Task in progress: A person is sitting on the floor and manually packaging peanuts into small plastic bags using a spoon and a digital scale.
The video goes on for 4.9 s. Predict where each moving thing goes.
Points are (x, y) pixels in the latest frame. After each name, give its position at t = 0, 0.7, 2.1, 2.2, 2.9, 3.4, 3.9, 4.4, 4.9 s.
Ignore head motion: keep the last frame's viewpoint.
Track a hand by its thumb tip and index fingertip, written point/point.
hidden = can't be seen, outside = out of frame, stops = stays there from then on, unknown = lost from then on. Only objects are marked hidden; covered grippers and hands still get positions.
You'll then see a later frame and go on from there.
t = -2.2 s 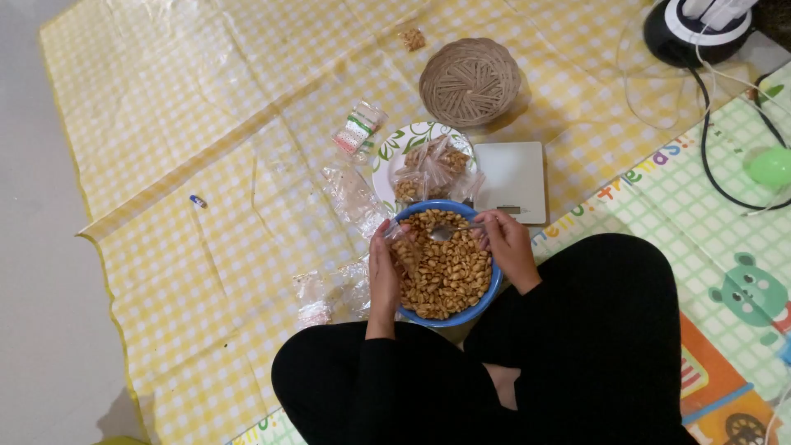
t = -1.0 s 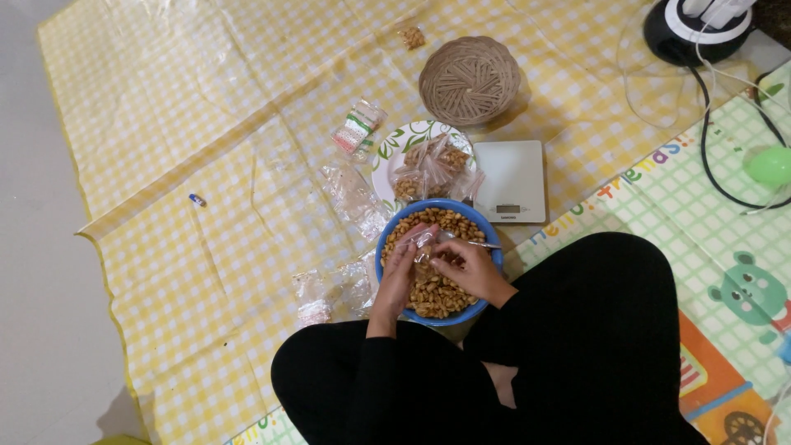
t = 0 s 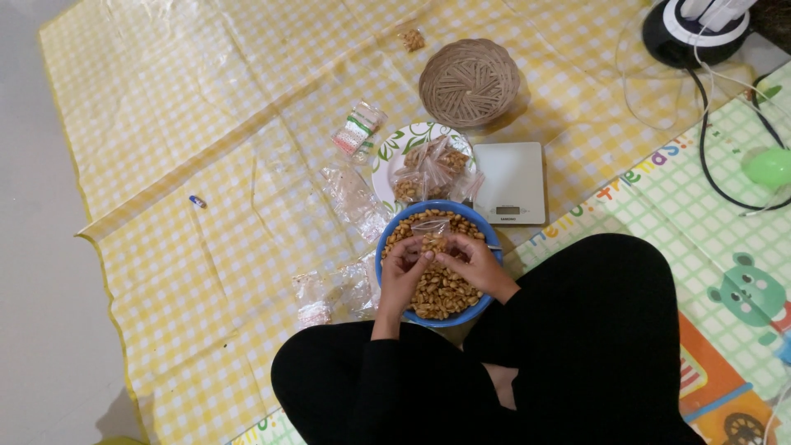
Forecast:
small plastic bag of peanuts: (431, 236) (437, 238) (441, 243) (445, 240) (449, 156) (437, 160) stops
left hand: (435, 254)/(426, 236) (443, 259)/(434, 238) (439, 258)/(434, 243) (434, 250)/(428, 232) (385, 238)/(386, 226) (379, 240)/(378, 228) (358, 253)/(348, 242) (372, 266)/(365, 261) (368, 260)/(363, 259)
right hand: (435, 260)/(437, 251) (444, 249)/(445, 247) (459, 235)/(455, 229) (463, 230)/(461, 227) (460, 148)/(464, 143) (447, 179)/(443, 165) (491, 205)/(488, 210) (495, 231)/(490, 224) (489, 230)/(484, 223)

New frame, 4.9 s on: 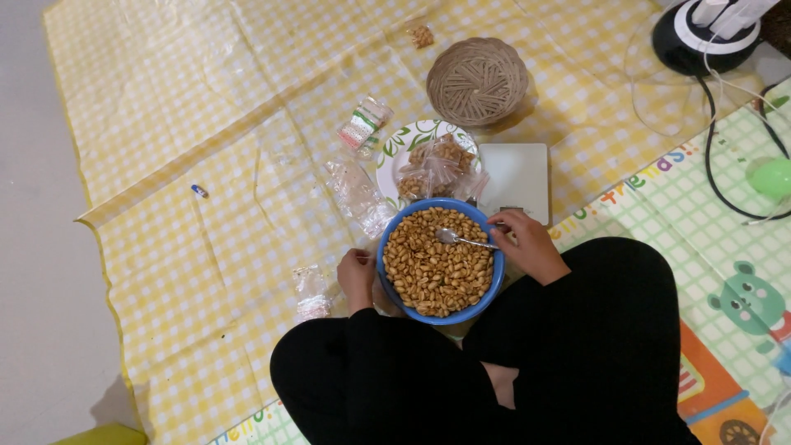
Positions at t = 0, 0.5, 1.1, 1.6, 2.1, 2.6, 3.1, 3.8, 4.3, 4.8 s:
small clear zip bag: hidden hidden hidden hidden (364, 257) (363, 251) (401, 244) (431, 252) (443, 253) (445, 246)
small clear zip bag: hidden hidden hidden hidden hidden hidden (395, 261) (423, 277) (423, 279) (421, 282)
left hand: (370, 258)/(365, 257) (353, 247)/(357, 245) (335, 245)/(338, 239) (330, 252)/(312, 248) (356, 246)/(352, 249) (355, 236)/(350, 237) (389, 232)/(390, 224) (412, 256)/(416, 248) (421, 255)/(417, 250) (422, 256)/(423, 248)
right hand: (493, 232)/(488, 224) (493, 234)/(488, 225) (494, 233)/(487, 227) (492, 235)/(487, 228) (489, 237)/(486, 230) (489, 239)/(486, 231) (466, 252)/(463, 240) (446, 263)/(444, 268) (456, 245)/(456, 254) (467, 237)/(461, 246)

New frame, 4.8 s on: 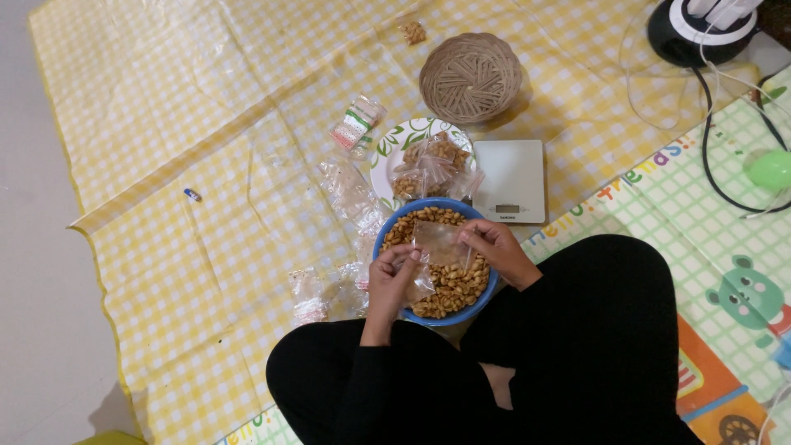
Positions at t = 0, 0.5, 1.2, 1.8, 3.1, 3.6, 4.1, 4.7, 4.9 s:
small clear zip bag: (441, 242) (441, 243) (442, 244) (440, 244) (352, 259) (355, 265) (417, 267) (445, 257) (418, 260)
small clear zip bag: (418, 279) (419, 280) (422, 280) (420, 280) (357, 276) (349, 286) stops
left hand: (419, 253)/(419, 245) (423, 258)/(419, 247) (416, 254)/(420, 249) (420, 256)/(417, 247) (341, 263)/(336, 258) (346, 255)/(343, 257) (405, 250)/(404, 242) (433, 280)/(431, 271) (422, 272)/(418, 265)
right hand: (463, 233)/(457, 242) (463, 230)/(457, 240) (460, 232)/(458, 242) (461, 231)/(454, 240) (486, 225)/(490, 225) (487, 237)/(493, 224) (439, 269)/(436, 261) (466, 254)/(460, 243) (445, 287)/(442, 276)

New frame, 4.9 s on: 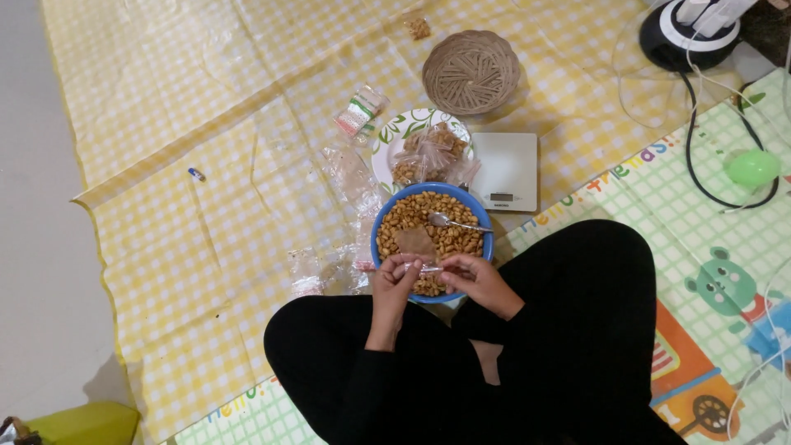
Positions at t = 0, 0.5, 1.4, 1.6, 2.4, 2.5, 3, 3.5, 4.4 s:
small clear zip bag: (417, 250) (423, 245) (438, 252) (438, 254) (434, 235) (437, 236) (427, 250) (428, 249) (428, 258)
left hand: (421, 260)/(417, 254) (427, 256)/(419, 258) (446, 261)/(435, 252) (445, 261)/(441, 253) (445, 260)/(446, 256) (446, 261)/(443, 256) (419, 254)/(397, 238) (406, 252)/(388, 240) (405, 249)/(391, 237)
right hand: (442, 277)/(439, 267) (447, 256)/(444, 254) (446, 251)/(448, 250) (443, 254)/(446, 254) (449, 252)/(445, 249) (453, 250)/(448, 247) (443, 263)/(443, 257) (450, 251)/(449, 253) (447, 256)/(444, 250)

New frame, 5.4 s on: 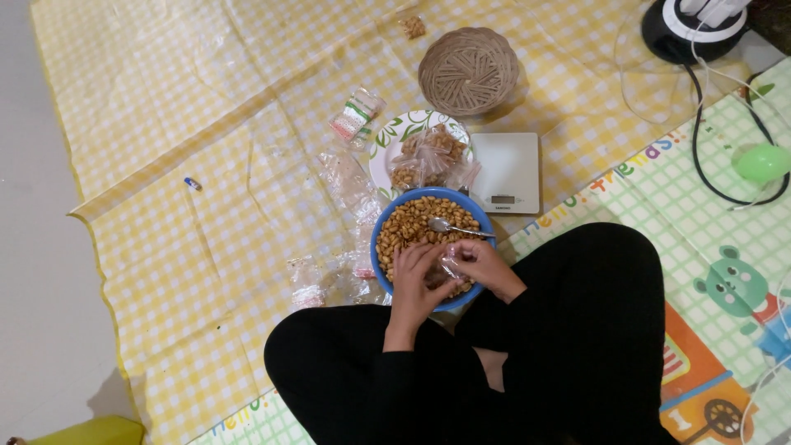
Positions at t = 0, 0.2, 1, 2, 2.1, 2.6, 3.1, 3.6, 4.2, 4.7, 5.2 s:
metal spoon: (455, 229) (455, 229) (455, 229) (460, 224) (462, 225) (457, 247) (463, 275) (454, 259) (452, 250) (459, 240) (455, 241)
small clear zip bag: (444, 268) (444, 268) (386, 253) (382, 252) (381, 252) (373, 252) (374, 251) (378, 251) (381, 253) (401, 253) (418, 259)
left hand: (464, 285)/(446, 245) (467, 287)/(448, 247) (408, 248)/(374, 234) (404, 244)/(371, 233) (402, 244)/(370, 233) (396, 243)/(364, 232) (398, 243)/(366, 233) (401, 244)/(369, 233) (403, 246)/(371, 233) (424, 254)/(397, 234) (440, 262)/(418, 239)
right hand: (447, 263)/(447, 258) (445, 266)/(445, 257) (490, 238)/(496, 233) (484, 215)/(481, 215) (489, 212)/(481, 212) (491, 216)/(483, 224) (483, 239)/(482, 248) (473, 234)/(468, 239) (486, 227)/(475, 231) (505, 221)/(491, 223) (499, 223)/(486, 226)

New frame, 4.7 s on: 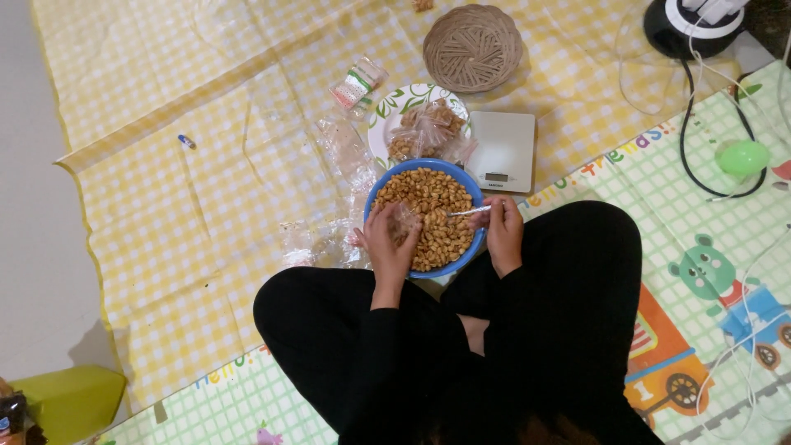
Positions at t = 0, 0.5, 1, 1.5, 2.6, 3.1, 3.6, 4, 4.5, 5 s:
metal spoon: (456, 214) (452, 213) (443, 221) (449, 211) (457, 227) (445, 226) (446, 222) (451, 216) (452, 212) (436, 222)
small clear zip bag: (399, 222) (415, 229) (419, 227) (410, 228) (384, 223) (385, 222) (385, 221) (397, 224) (415, 225) (414, 226)
left hand: (422, 226)/(397, 205) (436, 233)/(416, 210) (435, 232)/(418, 210) (429, 226)/(410, 205) (402, 218)/(376, 201) (403, 218)/(376, 201) (406, 219)/(377, 201) (419, 227)/(391, 205) (431, 231)/(408, 207) (433, 231)/(413, 206)
right hand: (499, 200)/(486, 202) (494, 200)/(481, 203) (473, 209)/(462, 212) (498, 207)/(480, 207) (477, 207)/(469, 215) (461, 215)/(451, 221) (475, 208)/(464, 212) (490, 203)/(478, 206) (497, 201)/(483, 202) (464, 216)/(451, 218)

